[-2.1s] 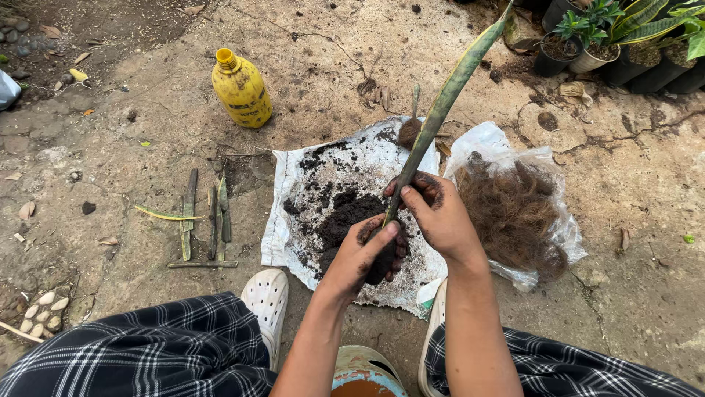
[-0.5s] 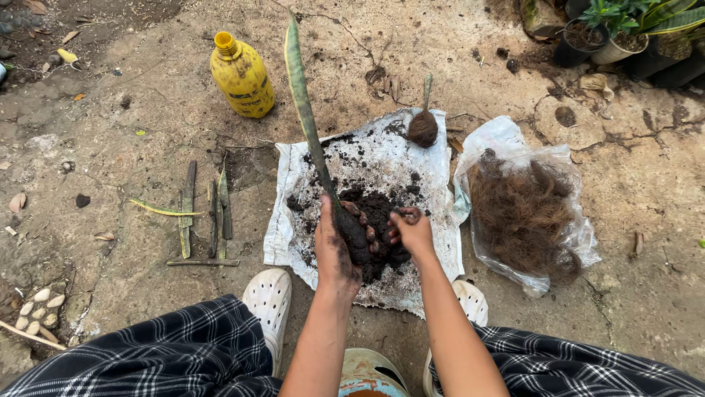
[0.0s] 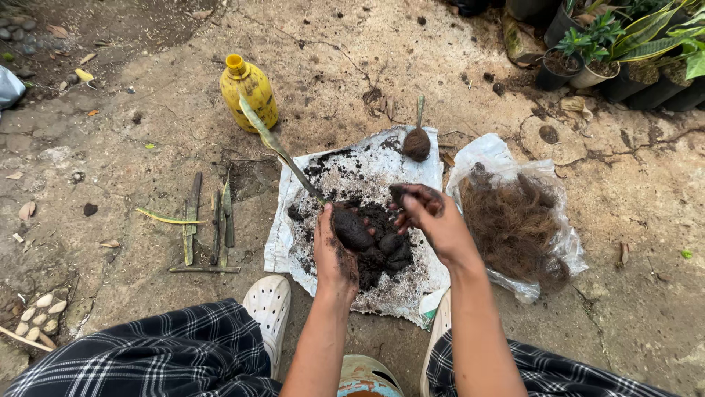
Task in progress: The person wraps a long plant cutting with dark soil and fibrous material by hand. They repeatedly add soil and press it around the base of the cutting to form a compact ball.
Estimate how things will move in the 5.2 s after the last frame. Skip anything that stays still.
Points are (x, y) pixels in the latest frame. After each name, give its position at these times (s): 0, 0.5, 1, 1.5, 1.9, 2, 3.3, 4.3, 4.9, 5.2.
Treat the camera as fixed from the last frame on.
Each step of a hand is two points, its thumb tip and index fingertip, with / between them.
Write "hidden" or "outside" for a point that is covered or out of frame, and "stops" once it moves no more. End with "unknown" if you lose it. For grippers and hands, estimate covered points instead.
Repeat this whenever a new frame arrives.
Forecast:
long snake plant cutting with soil ball: (297, 173) (303, 171) (277, 180) (262, 161) (266, 166) (260, 173) (317, 144) (343, 134) (302, 135) (312, 133)
left hand: (324, 207)/(343, 208) (329, 202)/(343, 207) (293, 203)/(311, 210) (312, 215)/(335, 212) (303, 221)/(330, 214) (299, 222)/(323, 219) (317, 230)/(342, 207) (309, 223)/(337, 191) (323, 213)/(344, 194) (292, 231)/(357, 198)
right hand: (406, 202)/(399, 192) (370, 238)/(362, 222) (356, 265)/(337, 243) (349, 232)/(357, 192) (355, 225)/(349, 193) (377, 214)/(339, 198) (387, 214)/(341, 208) (393, 211)/(342, 211) (347, 229)/(337, 208) (342, 242)/(345, 204)

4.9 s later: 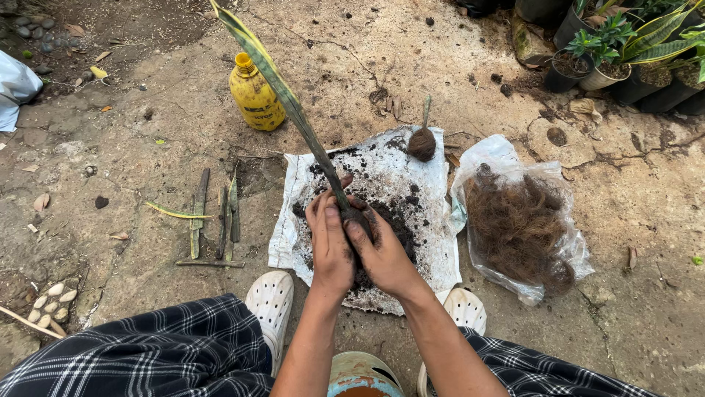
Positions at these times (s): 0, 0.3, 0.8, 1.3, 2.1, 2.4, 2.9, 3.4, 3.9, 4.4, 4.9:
long snake plant cutting with soil ball: (308, 132) (318, 131) (351, 129) (347, 130) (331, 133) (345, 132) (346, 135) (297, 144) (350, 130) (385, 136) (376, 133)
left hand: (327, 209)/(349, 191) (296, 226)/(361, 196) (369, 215)/(376, 212) (376, 218)/(385, 211) (352, 216)/(365, 209) (354, 219)/(382, 213) (387, 226)/(394, 214) (311, 208)/(349, 215) (377, 217)/(369, 198) (408, 241)/(377, 190) (374, 217)/(375, 197)
right hand: (351, 226)/(342, 206) (346, 239)/(350, 201) (396, 209)/(359, 211) (407, 211)/(369, 212) (372, 212)/(349, 217) (388, 207)/(362, 215) (431, 206)/(376, 214) (395, 210)/(349, 216) (394, 203)/(358, 208) (432, 195)/(379, 197) (413, 207)/(384, 200)

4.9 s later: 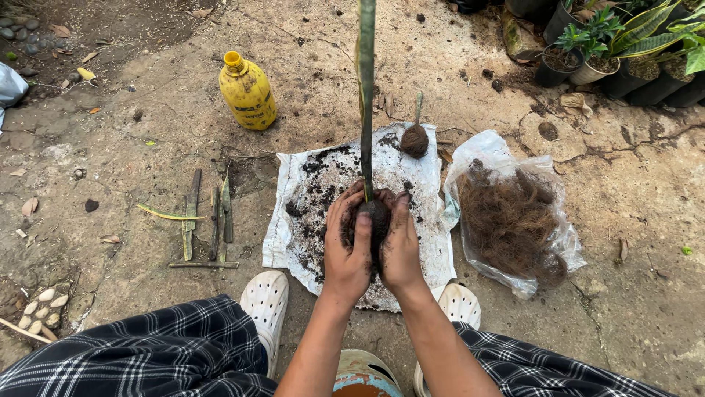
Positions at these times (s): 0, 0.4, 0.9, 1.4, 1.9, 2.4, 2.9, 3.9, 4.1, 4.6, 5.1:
long snake plant cutting with soil ball: (367, 130) (353, 132) (318, 135) (305, 144) (438, 150) (431, 141) (419, 136) (419, 136) (415, 139) (421, 134) (421, 137)
left hand: (366, 215)/(367, 195) (361, 215)/(368, 199) (323, 209)/(349, 194) (345, 207)/(345, 215) (396, 234)/(394, 227) (403, 241)/(379, 235) (409, 247)/(394, 224) (404, 236)/(381, 216) (397, 229)/(379, 233) (409, 240)/(388, 227) (396, 229)/(387, 224)
right hand: (406, 204)/(377, 198) (405, 207)/(365, 211) (376, 220)/(330, 212) (409, 187)/(386, 187) (397, 205)/(391, 201) (392, 203)/(394, 202) (395, 210)/(399, 202) (391, 199)/(401, 203) (386, 206)/(395, 207) stops

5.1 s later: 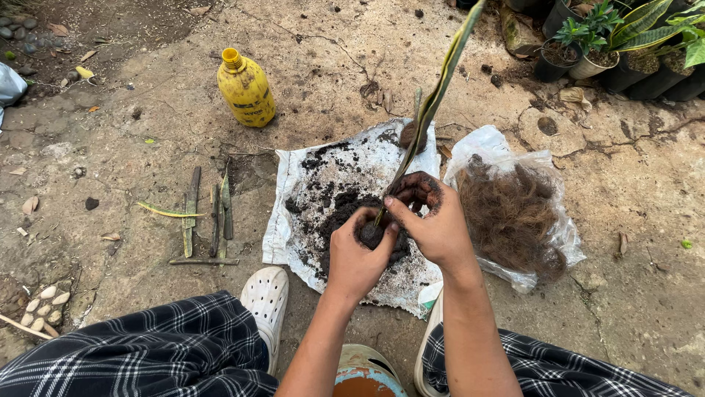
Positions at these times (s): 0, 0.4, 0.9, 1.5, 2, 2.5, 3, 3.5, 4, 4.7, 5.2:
long snake plant cutting with soil ball: (420, 132) (427, 133) (424, 134) (309, 142) (315, 145) (322, 149) (328, 150) (330, 146) (315, 143) (320, 135) (307, 134)
left hand: (395, 224)/(386, 219) (399, 229)/(382, 227) (393, 229)/(384, 233) (340, 203)/(346, 218) (349, 209)/(349, 213) (354, 215)/(354, 218) (357, 214)/(357, 219) (358, 207)/(361, 213) (342, 202)/(352, 209) (331, 198)/(354, 210) (324, 198)/(345, 208)
right hand: (389, 202)/(395, 198) (390, 198)/(397, 195) (387, 198)/(396, 195) (404, 198)/(409, 202) (399, 257)/(410, 241) (383, 267)/(407, 266) (388, 272)/(402, 270) (382, 263)/(397, 269) (400, 214)/(395, 208) (411, 186)/(415, 203) (398, 193)/(387, 183)

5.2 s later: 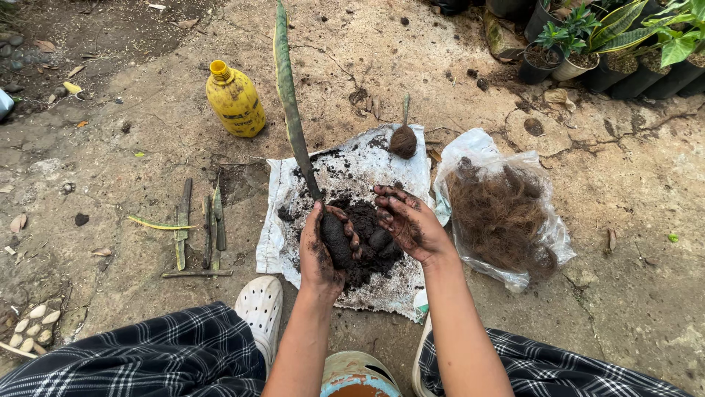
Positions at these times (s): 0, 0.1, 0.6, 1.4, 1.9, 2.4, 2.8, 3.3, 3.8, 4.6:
long snake plant cutting with soil ball: (297, 143) (297, 144) (298, 146) (255, 153) (249, 160) (246, 160) (238, 188) (220, 207) (210, 201) (224, 147)
left hand: (316, 206)/(338, 215) (315, 206)/(337, 216) (315, 208)/(337, 217) (314, 207)/(321, 205) (307, 208)/(319, 192) (309, 209)/(319, 198) (289, 214)/(301, 212) (272, 218)/(288, 224) (262, 219)/(280, 218) (309, 207)/(301, 202)
right hand: (390, 199)/(379, 188) (397, 200)/(389, 197) (413, 187)/(414, 214) (386, 205)/(374, 196) (365, 226)/(363, 217) (347, 232)/(343, 218) (339, 247)/(329, 233) (329, 254)/(324, 237) (332, 242)/(330, 232) (328, 243)/(325, 229)

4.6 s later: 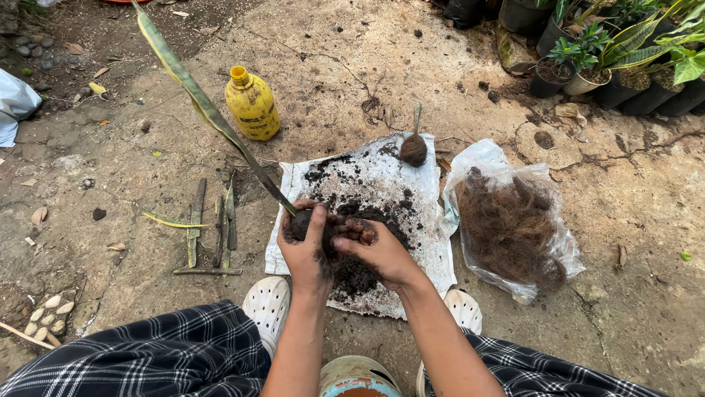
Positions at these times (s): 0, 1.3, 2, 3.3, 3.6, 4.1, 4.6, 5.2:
long snake plant cutting with soil ball: (240, 148) (267, 174) (254, 178) (328, 142) (321, 146) (314, 140) (315, 141) (316, 134)
left hand: (320, 209)/(311, 204) (295, 210)/(310, 212) (285, 210)/(307, 214) (346, 223)/(344, 208) (311, 212)/(335, 200) (317, 216)/(346, 195) (337, 213)/(355, 189) (347, 214)/(363, 209)
right hand: (336, 246)/(333, 233) (336, 242)/(334, 239) (361, 217)/(353, 204) (388, 208)/(342, 211) (388, 211)/(342, 206) (367, 213)/(348, 202) (394, 212)/(356, 198) (382, 212)/(356, 221)

